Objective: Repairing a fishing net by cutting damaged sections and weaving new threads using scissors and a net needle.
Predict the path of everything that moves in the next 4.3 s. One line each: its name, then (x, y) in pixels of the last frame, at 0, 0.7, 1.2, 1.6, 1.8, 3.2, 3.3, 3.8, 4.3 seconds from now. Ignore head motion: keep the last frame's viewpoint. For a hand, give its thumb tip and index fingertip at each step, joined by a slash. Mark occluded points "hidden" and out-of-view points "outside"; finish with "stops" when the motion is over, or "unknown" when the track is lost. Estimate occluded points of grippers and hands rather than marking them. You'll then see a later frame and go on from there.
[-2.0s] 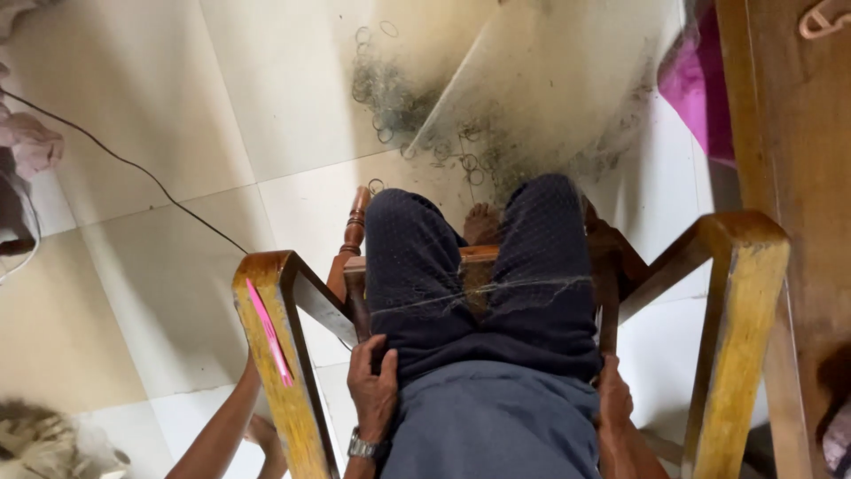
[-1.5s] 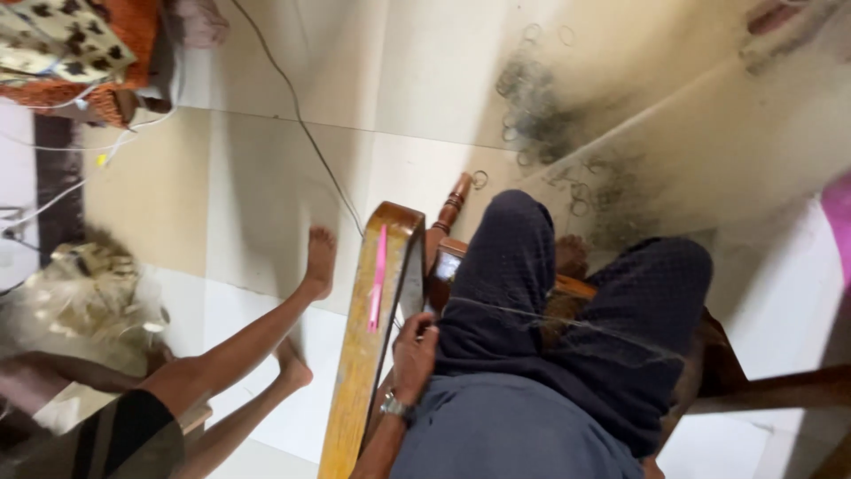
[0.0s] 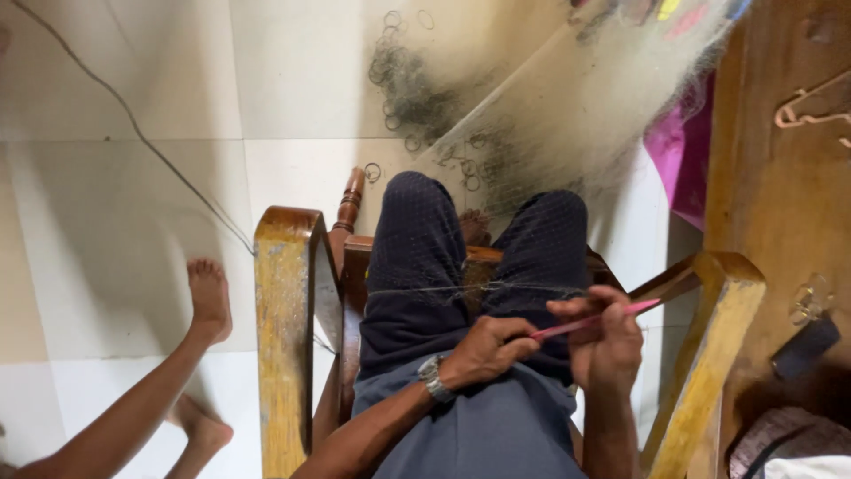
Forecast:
pink net needle: (594, 319) (648, 305) (665, 303) (619, 322) (597, 324) (611, 269) (604, 268) (559, 265) (551, 279)
left hand: (534, 345)/(538, 343) (561, 340)/(562, 274) (519, 320)/(528, 324) (485, 303)/(490, 300) (475, 300)/(481, 305) (479, 252)/(481, 258) (482, 246)/(484, 252) (493, 254)/(498, 261) (485, 254)/(491, 256)
right hand: (616, 310)/(594, 293) (678, 281)/(660, 257) (706, 292)/(683, 253) (665, 309)/(634, 290) (640, 319)/(623, 302) (663, 315)/(655, 294) (642, 304)/(633, 287) (573, 286)/(565, 273) (569, 298)/(559, 286)

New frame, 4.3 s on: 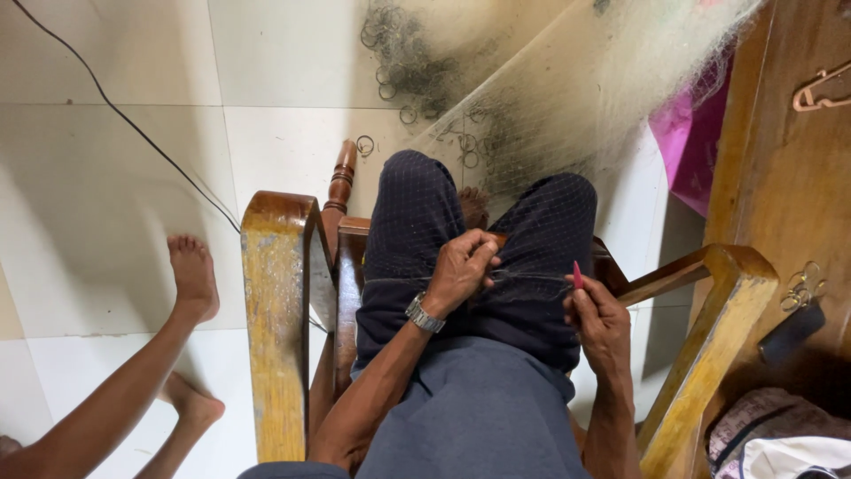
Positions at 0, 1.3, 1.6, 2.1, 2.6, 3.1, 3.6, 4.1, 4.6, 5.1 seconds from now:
pink net needle: (577, 286) hidden (426, 215) (429, 220) (428, 222) (442, 215) (435, 216) (419, 217) stops
black-handled scissors: hidden hidden hidden hidden hidden (578, 359) (619, 372) (575, 339) (544, 338) (497, 300)
translucent fishing net: (561, 97) (583, 89) (584, 89) (586, 93) (592, 95) (602, 98) (592, 97) (538, 99) (527, 109) (532, 110)
left hand: (492, 244)/(498, 246) (409, 250)/(402, 241) (459, 235)/(450, 216) (455, 229)/(453, 228) (453, 232)/(454, 231) (461, 230)/(465, 226) (455, 229)/(458, 225) (441, 228)/(440, 230) (438, 228)/(438, 235) (444, 233)/(442, 228)
right hand: (578, 291)/(568, 278) (544, 411)/(546, 400) unknown

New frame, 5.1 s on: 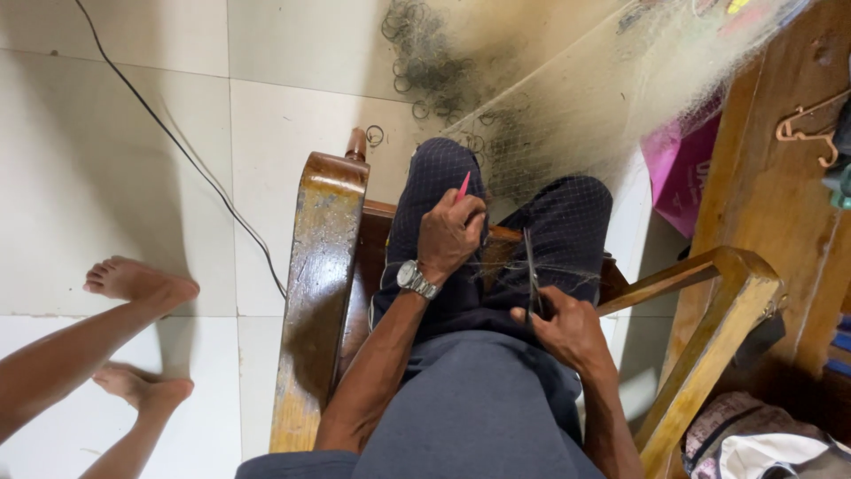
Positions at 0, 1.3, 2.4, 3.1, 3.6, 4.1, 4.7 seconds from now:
pink net needle: (459, 197) (458, 196) (457, 197) (447, 202) (464, 211) (479, 214) (472, 213)
black-handled scissors: (533, 283) (516, 250) (514, 264) (535, 283) (542, 286) (529, 281) (522, 274)
translucent fishing net: (578, 104) (571, 100) (571, 101) (574, 97) (602, 106) (626, 107) (631, 102)
left hand: (482, 215)/(482, 210) (480, 215)/(479, 212) (479, 214)/(477, 212) (471, 222)/(474, 209) (487, 221)/(489, 222) (502, 231)/(505, 231) (498, 233)/(503, 230)
right hand: (513, 314)/(530, 302) (490, 271)/(510, 271) (492, 289)/(508, 286) (521, 320)/(518, 296) (544, 321)/(520, 296) (547, 309)/(506, 297) (549, 303)/(503, 291)

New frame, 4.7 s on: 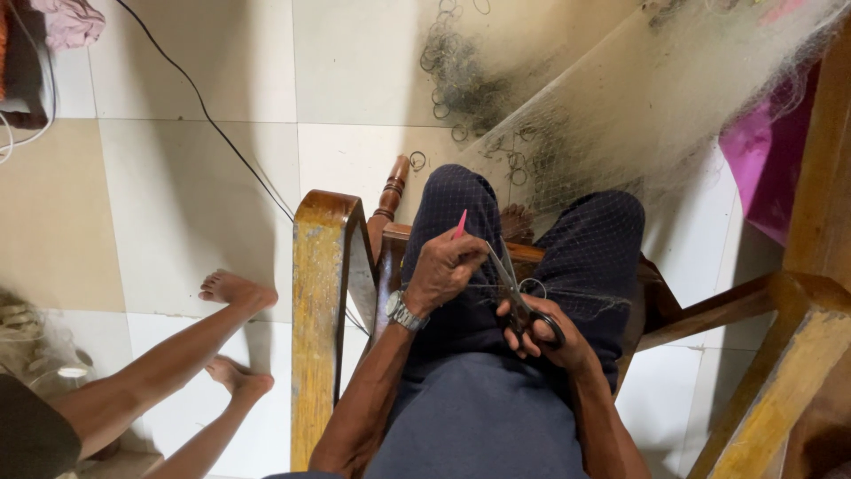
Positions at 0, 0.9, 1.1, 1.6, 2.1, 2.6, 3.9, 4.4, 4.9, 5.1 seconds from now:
pink net needle: (457, 234) (452, 236) (451, 236) (438, 237) (438, 233) (463, 217) (448, 225) (451, 230) stops
black-handled scissors: (513, 294) (505, 278) (504, 278) (537, 310) (512, 288) (527, 290) (499, 277) (519, 280) stops
translucent fishing net: (614, 114) (613, 108) (612, 108) (605, 110) (594, 108) (606, 105) (621, 111) (640, 112) stops
left hand: (486, 253)/(488, 251) (483, 255)/(486, 250) (480, 254)/(485, 250) (467, 248)/(470, 245) (469, 249)/(469, 241) (489, 240)/(484, 224) (476, 237)/(473, 235) (481, 242)/(479, 240) stops
right hand: (535, 325)/(498, 311) (519, 301)/(486, 291) (516, 304)/(486, 291) (527, 347)/(518, 323) (500, 325)/(504, 306) (509, 335)/(511, 314) (482, 314)/(506, 301) (515, 320)/(531, 302) (510, 322)/(529, 303) (508, 316)/(527, 299)

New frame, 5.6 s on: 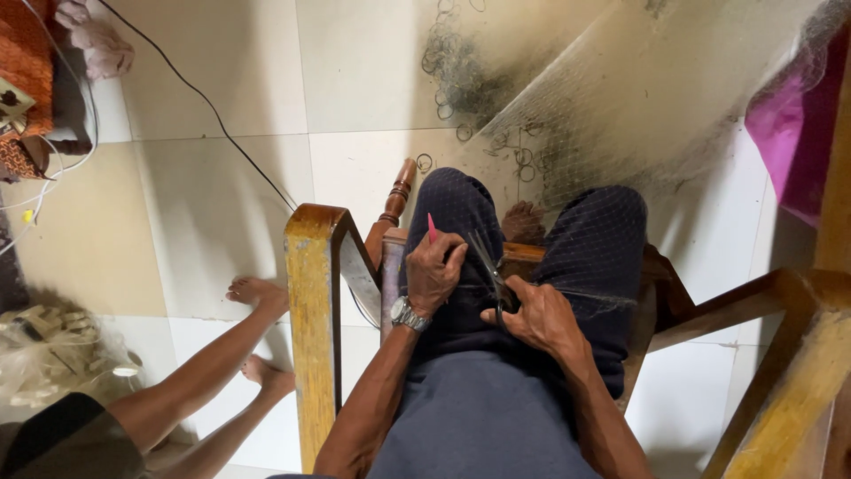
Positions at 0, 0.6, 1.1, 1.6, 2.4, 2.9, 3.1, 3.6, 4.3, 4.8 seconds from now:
pink net needle: (432, 238) (431, 237) (431, 238) (430, 238) (417, 230) (433, 267) (399, 270) (410, 287) (417, 314) (422, 296)
black-handled scissors: (495, 275) (489, 274) (483, 267) (482, 267) (538, 299) (496, 243) (515, 267) (410, 299) (420, 314) (427, 288)
translucent fishing net: (618, 106) (617, 107) (608, 108) (602, 107) (604, 118) (610, 120) (595, 118) (589, 116) (576, 111) (569, 111)
left hand: (465, 244)/(462, 243) (464, 243)/(462, 241) (463, 244)/(461, 242) (462, 244)/(460, 243) (452, 235)/(451, 238) (458, 276)/(466, 263) (441, 282)/(436, 260) (431, 296)/(435, 311) (434, 298)/(441, 312) (443, 274)/(449, 273)
right hand: (484, 318)/(508, 297) (475, 316)/(497, 292) (469, 307)/(491, 285) (468, 307)/(489, 286) (518, 342)/(528, 314) (472, 270)/(485, 240) (488, 287)/(502, 261) (487, 317)/(478, 302) (478, 253)/(479, 248) (476, 259)/(476, 254)

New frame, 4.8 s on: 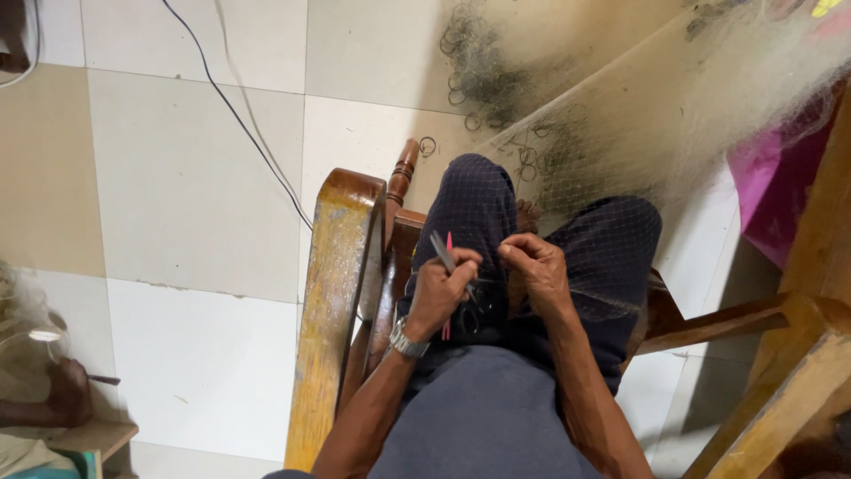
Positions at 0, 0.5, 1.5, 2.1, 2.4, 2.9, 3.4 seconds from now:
pink net needle: (448, 283) (465, 266) (462, 265) (461, 269) (459, 257) (460, 257) (456, 262)
black-handled scissors: (455, 275) (477, 264) (472, 259) (476, 272) (489, 294) (538, 316) (496, 280)
translucent fishing net: (632, 113) (635, 115) (624, 107) (632, 113) (639, 116) (629, 118) (613, 120)
left hand: (474, 263)/(479, 262) (495, 252)/(504, 238) (494, 253)/(493, 249) (493, 249)/(493, 246) (493, 242)/(492, 242) (491, 243)/(502, 248) (484, 250)/(498, 245)
right hand: (502, 251)/(503, 246) (501, 245)/(500, 242) (519, 266)/(517, 259) (486, 315)/(493, 272) (490, 331)/(491, 297) (514, 358)/(530, 319) (470, 311)/(500, 284)

